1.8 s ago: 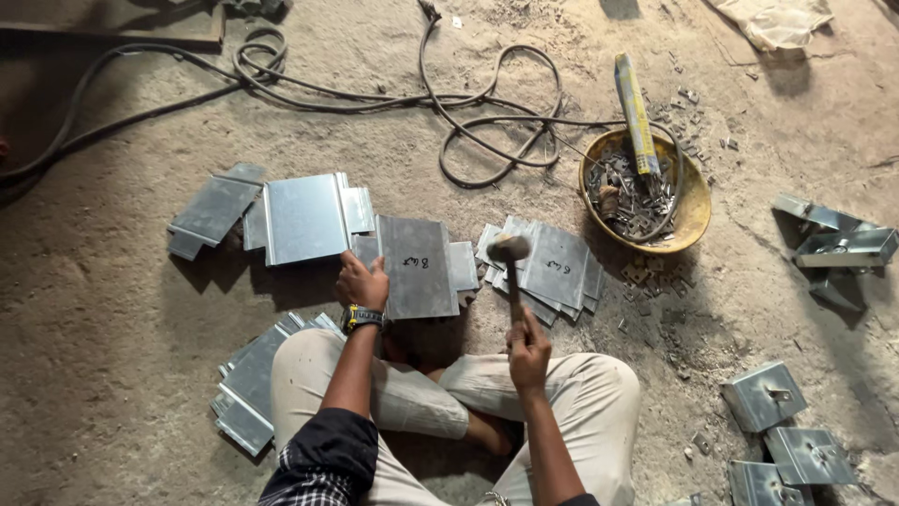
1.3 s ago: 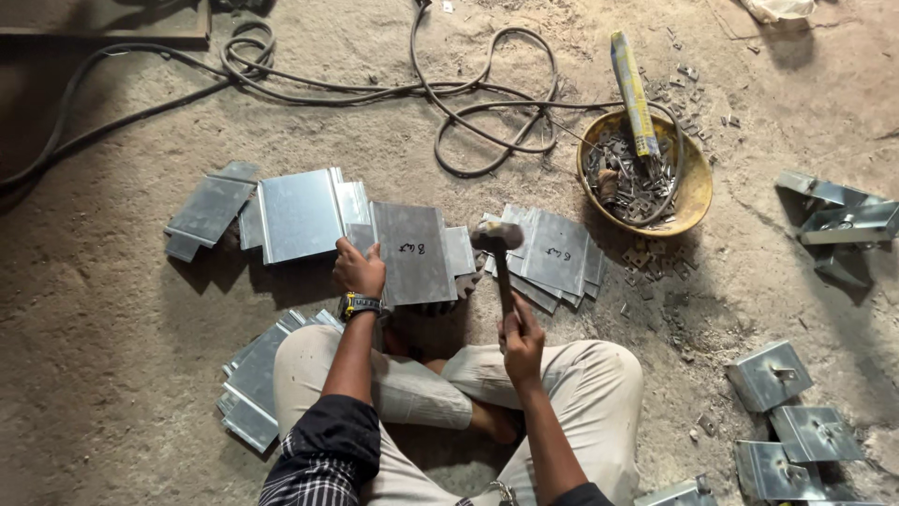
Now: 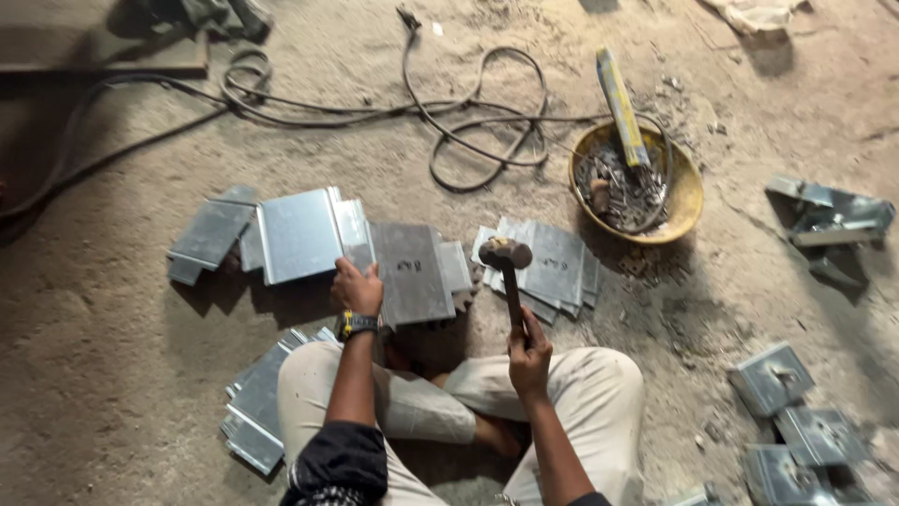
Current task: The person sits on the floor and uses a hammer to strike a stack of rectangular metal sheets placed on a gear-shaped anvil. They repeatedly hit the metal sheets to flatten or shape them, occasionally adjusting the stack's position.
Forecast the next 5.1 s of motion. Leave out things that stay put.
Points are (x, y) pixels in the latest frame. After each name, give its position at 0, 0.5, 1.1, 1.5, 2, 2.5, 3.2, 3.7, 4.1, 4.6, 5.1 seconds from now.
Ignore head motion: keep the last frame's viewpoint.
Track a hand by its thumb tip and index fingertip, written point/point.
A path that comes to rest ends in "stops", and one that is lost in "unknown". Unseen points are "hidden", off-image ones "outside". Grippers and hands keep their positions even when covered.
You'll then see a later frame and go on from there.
wooden-handled hammer: (510, 281) (494, 273) (485, 284) (497, 278) (537, 277) (518, 278) (483, 298) (495, 290) (648, 300) (494, 284) (724, 285)
tabbed metal sheet marked '8': (412, 273) (417, 297) (417, 300) (416, 298) (429, 271) (435, 262) (421, 275) (419, 300) (447, 322) stops
left hand: (375, 269)/(348, 270) (379, 288)/(351, 288) (378, 288)/(351, 291) (372, 291)/(346, 297) (494, 360)/(489, 355) (433, 282)/(396, 259) (381, 254)/(342, 252) (379, 297)/(354, 294) (408, 312)/(384, 303) stops
right hand: (514, 337)/(516, 315) (500, 315)/(503, 296) (497, 322)/(500, 304) (507, 320)/(507, 303) (537, 317)/(540, 303) (521, 320)/(524, 304) (489, 333)/(490, 337) (492, 327)/(493, 337) (607, 335)/(583, 323) (500, 295)/(494, 309) (642, 308)/(614, 282)

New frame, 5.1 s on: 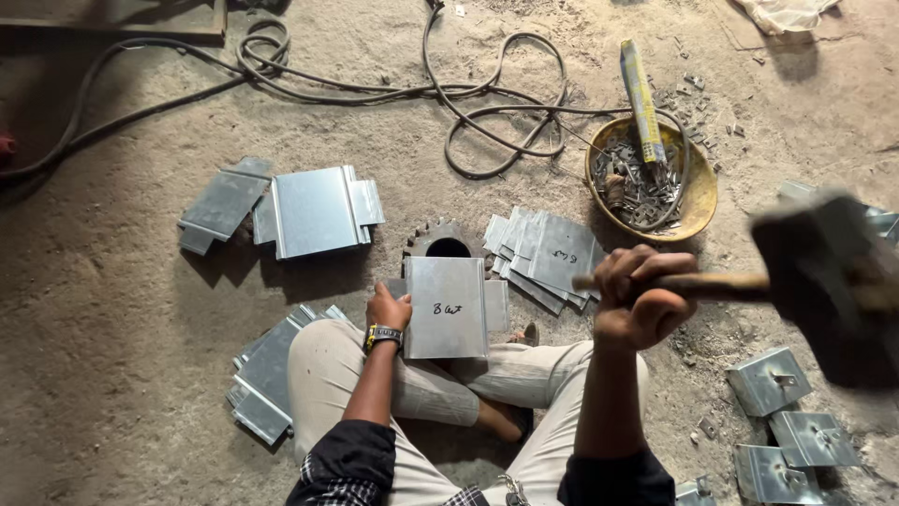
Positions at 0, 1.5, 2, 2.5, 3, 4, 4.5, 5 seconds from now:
wooden-handled hammer: (751, 288) (583, 239) (507, 255) (551, 264) (680, 289) (508, 260) (584, 276) (667, 261)
tabbed metal sheet marked '8': (445, 306) (446, 296) (443, 293) (445, 291) (446, 286) stops
left hand: (408, 296)/(384, 289) (407, 284)/(385, 279) (405, 279)/(383, 274) (407, 280)/(385, 277) (407, 277)/(385, 273) stops
right hand: (667, 306)/(637, 278) (564, 282)/(548, 290) (509, 284)/(501, 304) (530, 278)/(518, 283) (608, 303)/(584, 284) (511, 297)/(500, 311) (543, 290)/(535, 283) (598, 300)/(580, 293)

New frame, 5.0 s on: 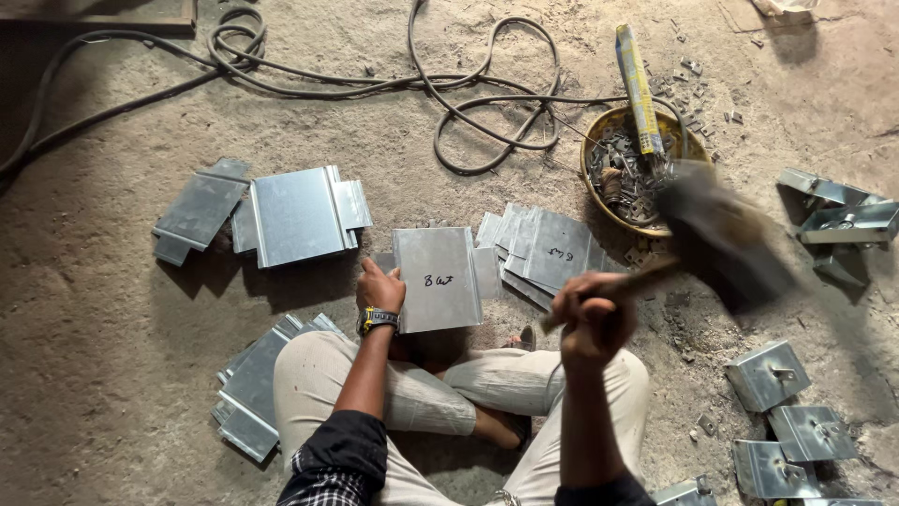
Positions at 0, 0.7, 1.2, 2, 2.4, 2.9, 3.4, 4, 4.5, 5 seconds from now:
wooden-handled hammer: (671, 268) (736, 278) (534, 245) (555, 242) (504, 266) (656, 302) (572, 256) (514, 250) (480, 271) (610, 298)
tabbed metal sheet marked '8': (435, 278) (436, 271) (431, 277) (431, 269) (429, 267) (429, 259) (428, 256) (429, 250) (430, 245) (425, 244)
left hand: (397, 273)/(374, 270) (396, 268)/(371, 264) (392, 264)/(368, 261) (391, 261)/(368, 260) (390, 256)/(367, 255) (388, 250)/(366, 249) (388, 246)/(366, 245) (390, 239)/(367, 236) stops
right hand: (599, 310)/(579, 301) (626, 314)/(603, 296) (530, 286)/(518, 295) (538, 292)/(526, 311) (496, 295)/(496, 299) (583, 317)/(567, 306) (552, 303)/(536, 310) (512, 295)/(503, 307) (494, 301)/(484, 312) (562, 325)/(544, 309)

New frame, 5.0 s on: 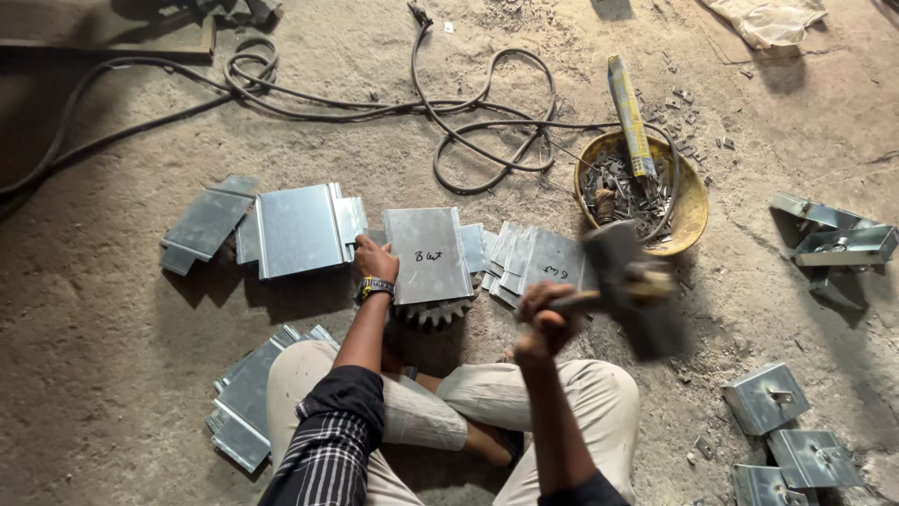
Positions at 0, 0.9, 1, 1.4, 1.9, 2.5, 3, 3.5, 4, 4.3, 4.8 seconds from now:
wooden-handled hammer: (600, 299) (491, 266) (521, 254) (560, 294) (616, 295) (650, 298) (553, 255) (481, 284) (624, 340) (498, 282) (527, 296)
right hand: (554, 325)/(538, 311) (492, 307)/(483, 329) (520, 301)/(505, 316) (533, 309)/(518, 315) (560, 324)/(549, 314) (576, 326)/(560, 318) (536, 306)/(529, 319) (489, 319)/(485, 343) (561, 342)/(546, 326) (501, 326)/(490, 345) (505, 318)/(501, 326)

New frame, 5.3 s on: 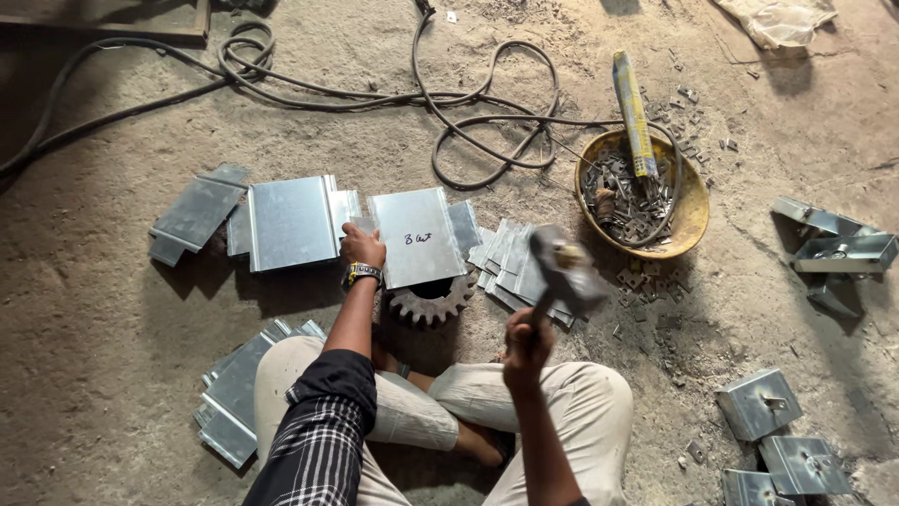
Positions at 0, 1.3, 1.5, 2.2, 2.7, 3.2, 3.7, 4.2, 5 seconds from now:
wooden-handled hammer: (552, 292) (499, 284) (480, 284) (499, 285) (493, 285) (505, 287) (509, 286) (497, 292) (483, 274)
tabbed metal sheet marked '8': (417, 236) (419, 235) (420, 239) (423, 249) (424, 250) (424, 246) (420, 237) (418, 243) (421, 256)
right hand: (527, 327)/(510, 330) (497, 327)/(496, 338) (483, 329)/(484, 338) (500, 331)/(495, 338) (492, 327)/(484, 337) (505, 332)/(496, 350) (503, 333)/(499, 341) (497, 334)/(492, 352) (491, 321)/(485, 333)

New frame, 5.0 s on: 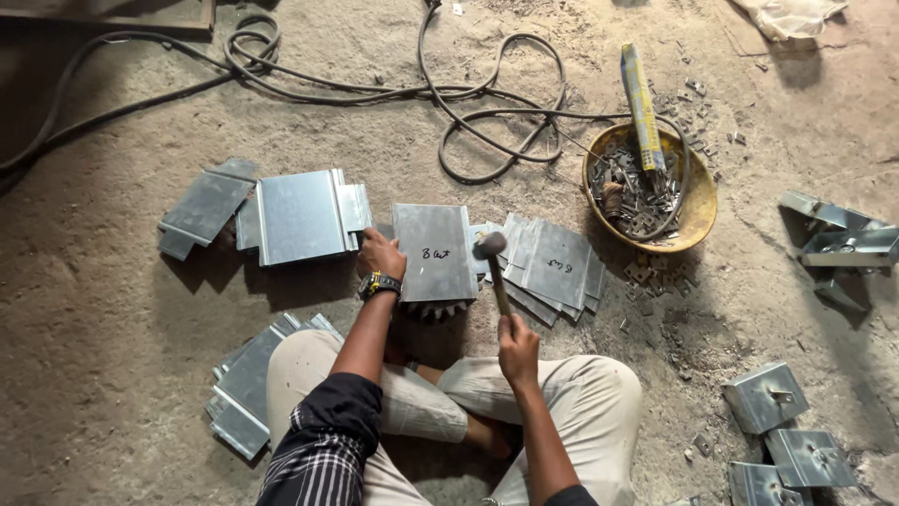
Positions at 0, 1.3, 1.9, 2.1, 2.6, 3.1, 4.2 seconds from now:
wooden-handled hammer: (496, 271) (481, 284) (475, 290) (495, 291) (529, 268) (508, 273) (495, 282)
tabbed metal sheet marked '8': (434, 253) (429, 283) (432, 288) (427, 291) (411, 295) (412, 294) (411, 277)
left hand: (395, 240)/(374, 238) (394, 264)/(381, 263) (393, 268)/(382, 265) (386, 269)/(375, 268) (366, 274)/(356, 269) (366, 271)/(353, 266) (367, 256)/(354, 251)
right hand: (505, 318)/(498, 330) (480, 319)/(478, 324) (471, 322)/(482, 298) (489, 322)/(498, 300) (519, 307)/(537, 277) (511, 314)/(519, 285) (498, 318)/(504, 291)

